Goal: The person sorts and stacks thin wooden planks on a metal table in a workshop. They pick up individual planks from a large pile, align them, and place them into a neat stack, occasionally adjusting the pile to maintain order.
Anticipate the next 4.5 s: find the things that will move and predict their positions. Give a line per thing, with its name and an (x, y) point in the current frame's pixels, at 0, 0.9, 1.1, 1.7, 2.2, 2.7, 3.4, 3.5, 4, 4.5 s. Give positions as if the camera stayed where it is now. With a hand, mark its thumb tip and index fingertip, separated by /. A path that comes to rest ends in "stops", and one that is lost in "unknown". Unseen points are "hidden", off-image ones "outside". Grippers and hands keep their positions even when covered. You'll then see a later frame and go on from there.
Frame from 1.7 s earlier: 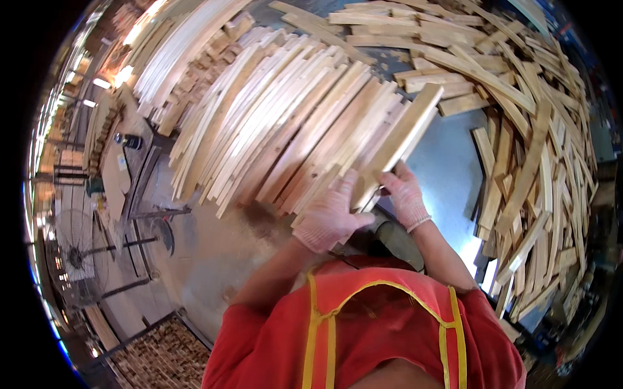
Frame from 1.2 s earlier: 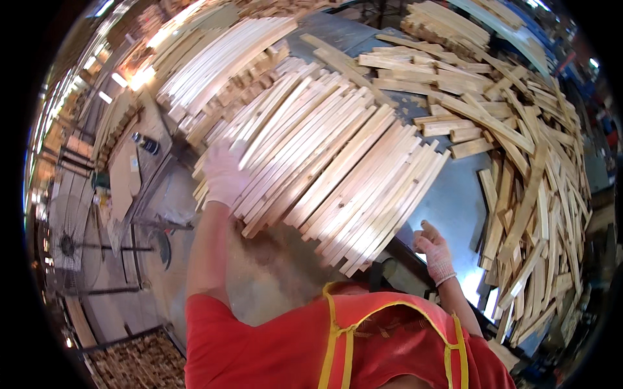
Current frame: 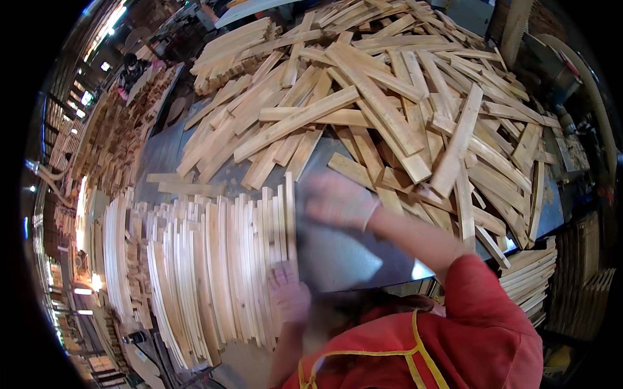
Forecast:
wooden plank: (457, 140) (302, 266) (304, 256) (304, 256) hidden hidden hidden hidden hidden hidden
wooden plank: (297, 123) (297, 123) (297, 123) (298, 131) (349, 141) (311, 255) (308, 256) (308, 256) (308, 256) hidden
wooden plank: (461, 190) (461, 190) (461, 190) (461, 190) (461, 190) (461, 190) (441, 162) (408, 182) (318, 255) (318, 255)
wooden plank: hidden hidden hidden hidden hidden hidden hidden hidden (414, 191) (434, 198)
left hand: (305, 281)/(286, 263) (314, 273)/(291, 250) (313, 277)/(293, 252) (308, 283)/(292, 260) (309, 278)/(290, 252) (319, 267)/(299, 240) (316, 271)/(299, 249) (316, 270)/(300, 250) (324, 271)/(307, 251) (321, 273)/(303, 252)
right hand: (317, 198)/(314, 186) (319, 311)/(318, 297) (322, 273)/(318, 267) (314, 133)/(312, 123) (373, 173)/(381, 148) (321, 298)/(325, 287) (450, 191)/(460, 161) (416, 220)/(419, 192) (355, 213)/(357, 190) (419, 195)/(431, 168)

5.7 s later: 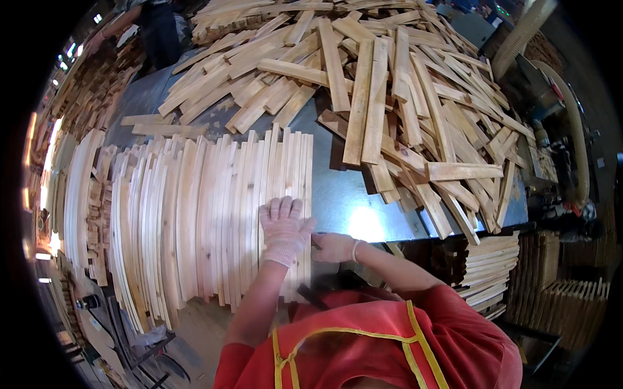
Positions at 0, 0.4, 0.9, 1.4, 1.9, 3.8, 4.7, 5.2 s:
wooden plank: (358, 102) (347, 100) (370, 106) (372, 112) (314, 213) hidden hidden hidden
bunch of wooden planks: hidden hidden hidden hidden (291, 207) (324, 218) (362, 103) (298, 228)
left hand: (312, 224)/(298, 201) (314, 233)/(301, 207) (313, 234)/(301, 206) (316, 230)/(304, 203) (322, 226)/(306, 204) (327, 293)/(330, 293) (312, 167)/(278, 131) (278, 265)/(274, 250)
right hand: (318, 249)/(317, 236) (316, 114)/(314, 90) (367, 113)/(370, 91) (369, 154)/(381, 125) (336, 268)/(321, 253) (346, 210)/(349, 196) (357, 146)/(360, 113) (340, 242)/(339, 221)

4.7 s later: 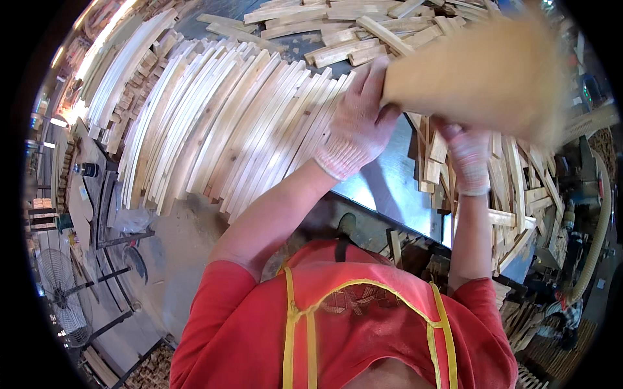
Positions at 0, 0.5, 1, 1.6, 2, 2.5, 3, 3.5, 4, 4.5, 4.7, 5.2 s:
bunch of wooden planks: (458, 83) (335, 169) (329, 165) (329, 165) (329, 165) (329, 165) (329, 165) (329, 165) hidden hidden hidden hidden
wooden plank: hidden (364, 169) (371, 169) (380, 163) (357, 141) (321, 151) (199, 133) (151, 142) hidden hidden hidden hidden
wooden plank: hidden hidden hidden (307, 148) (275, 121) (310, 153) (189, 130) (142, 142) hidden hidden hidden hidden
large bundle of wooden planks: hidden hidden hidden hidden hidden hidden hidden (303, 153) (299, 152) (326, 155) (333, 149) (318, 114)
left hand: (389, 112)/(378, 65) (297, 196)/(301, 180) (274, 225)/(286, 225) (289, 186)/(293, 172) (269, 200)/(264, 174) (283, 215)/(274, 180) (185, 147)/(183, 120) (164, 157)/(151, 140) (218, 199)/(228, 197) (263, 207)/(253, 196) (298, 196)/(281, 174) (296, 194)/(259, 158)
right hand: (432, 119)/(445, 94) (363, 205)/(370, 186) (354, 217)/(352, 207) (367, 233)/(360, 206) (353, 212)/(344, 185) (325, 219)/(323, 198) (415, 187)/(426, 153) (363, 190)/(378, 180) (336, 178)/(343, 162) (373, 167)/(379, 163) (372, 169)/(378, 163) (379, 155)/(375, 138)

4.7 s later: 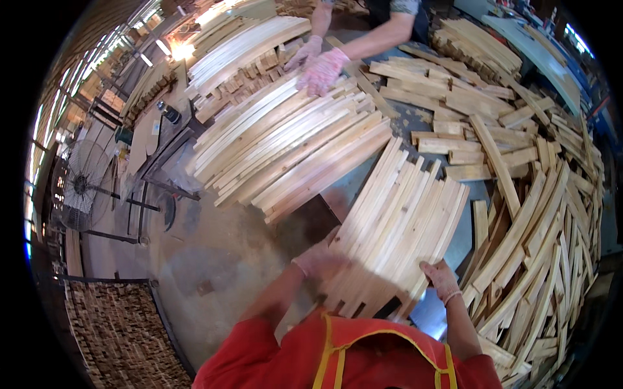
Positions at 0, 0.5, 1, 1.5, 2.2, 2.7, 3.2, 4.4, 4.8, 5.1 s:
large bundle of wooden planks: (397, 231) (400, 199) (372, 66) (236, 36) (239, 44) stops
wooden plank: hidden hidden hidden hidden hidden (493, 157) (449, 195) (380, 204) (339, 185) (339, 185)
wooden plank: hidden hidden hidden hidden hidden hidden hidden (275, 104) (263, 115) (263, 115)
left hand: (346, 259)/(342, 231) (347, 264)/(332, 213) (279, 187)/(271, 142) (202, 58)/(209, 61) (311, 189)/(316, 158) (337, 186)/(343, 164) (304, 175)/(310, 148) (246, 136)/(257, 121) (266, 148)/(274, 133) (289, 159)/(289, 147)
right hand: (420, 266)/(428, 262) (432, 261)/(437, 242) (401, 149)/(427, 130) (260, 7)/(264, 5) (424, 193)/(436, 190) (501, 197)/(514, 185) (435, 209)/(435, 206) (364, 224)/(378, 217) (370, 158)/(374, 156) (364, 109)/(367, 98)

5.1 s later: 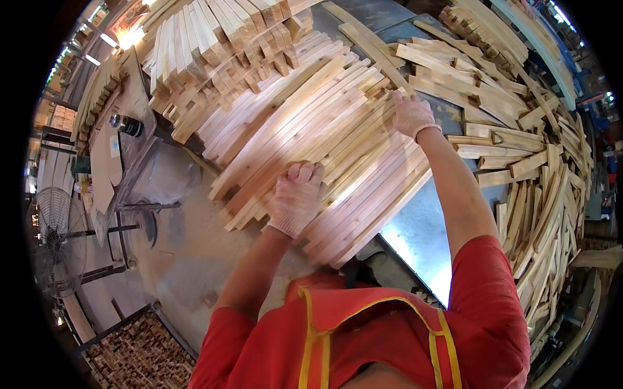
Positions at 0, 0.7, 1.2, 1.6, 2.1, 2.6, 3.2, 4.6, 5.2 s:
wooden plank: (389, 212) (390, 203) (397, 190) hidden hidden hidden hidden hidden hidden
wooden plank: (273, 124) (278, 115) (291, 125) (291, 125) (291, 125) (291, 125) hidden hidden hidden
pair of wooden planks: hidden hidden hidden (549, 216) (477, 241) (412, 215) (396, 188) (396, 188) hidden
pair of wooden planks: hidden hidden hidden hidden hidden hidden (556, 228) (552, 219) (406, 205)
left hand: (324, 184)/(320, 167) (279, 136)/(266, 108) (382, 232)/(396, 204) (394, 267)/(409, 242) (437, 283)/(441, 266) (384, 257)/(378, 235) (369, 216)/(373, 185) (375, 209)/(377, 180) (397, 213)/(399, 178)
right hand: (401, 110)/(400, 94) (376, 207)/(381, 209) (412, 210)/(413, 200) (526, 232)/(544, 226) (449, 277)/(461, 268) (408, 228)/(406, 223) (517, 272)/(528, 270) (529, 235)/(540, 227) (372, 274)/(381, 246)

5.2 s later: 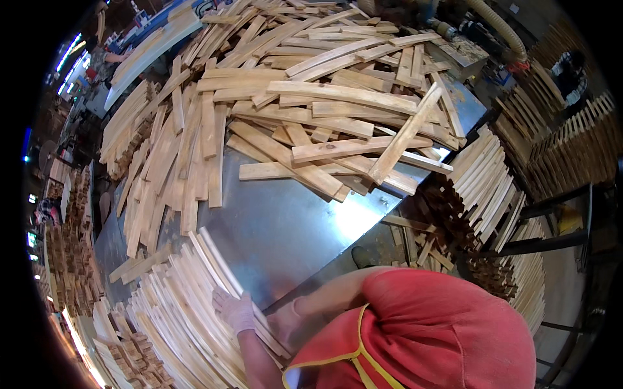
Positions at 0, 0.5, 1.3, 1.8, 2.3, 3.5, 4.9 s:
pair of wooden planks: (346, 94) (346, 94) (338, 100) (266, 267) (269, 267) (233, 284) (233, 284)
wooden plank: hidden hidden hidden hidden hidden (366, 133) (257, 288)
left hand: (241, 295)/(213, 290) (244, 298)/(216, 292) (247, 299)/(219, 294) (245, 291)/(224, 289) (264, 293)/(242, 290) (261, 305)/(234, 297) (262, 306)/(236, 299)
right hand: (283, 335)/(268, 314) (399, 150)/(386, 137) (345, 113)/(346, 94) (263, 270)/(258, 260) (271, 266)/(272, 267) (352, 142)/(351, 125) (281, 310)/(279, 302)

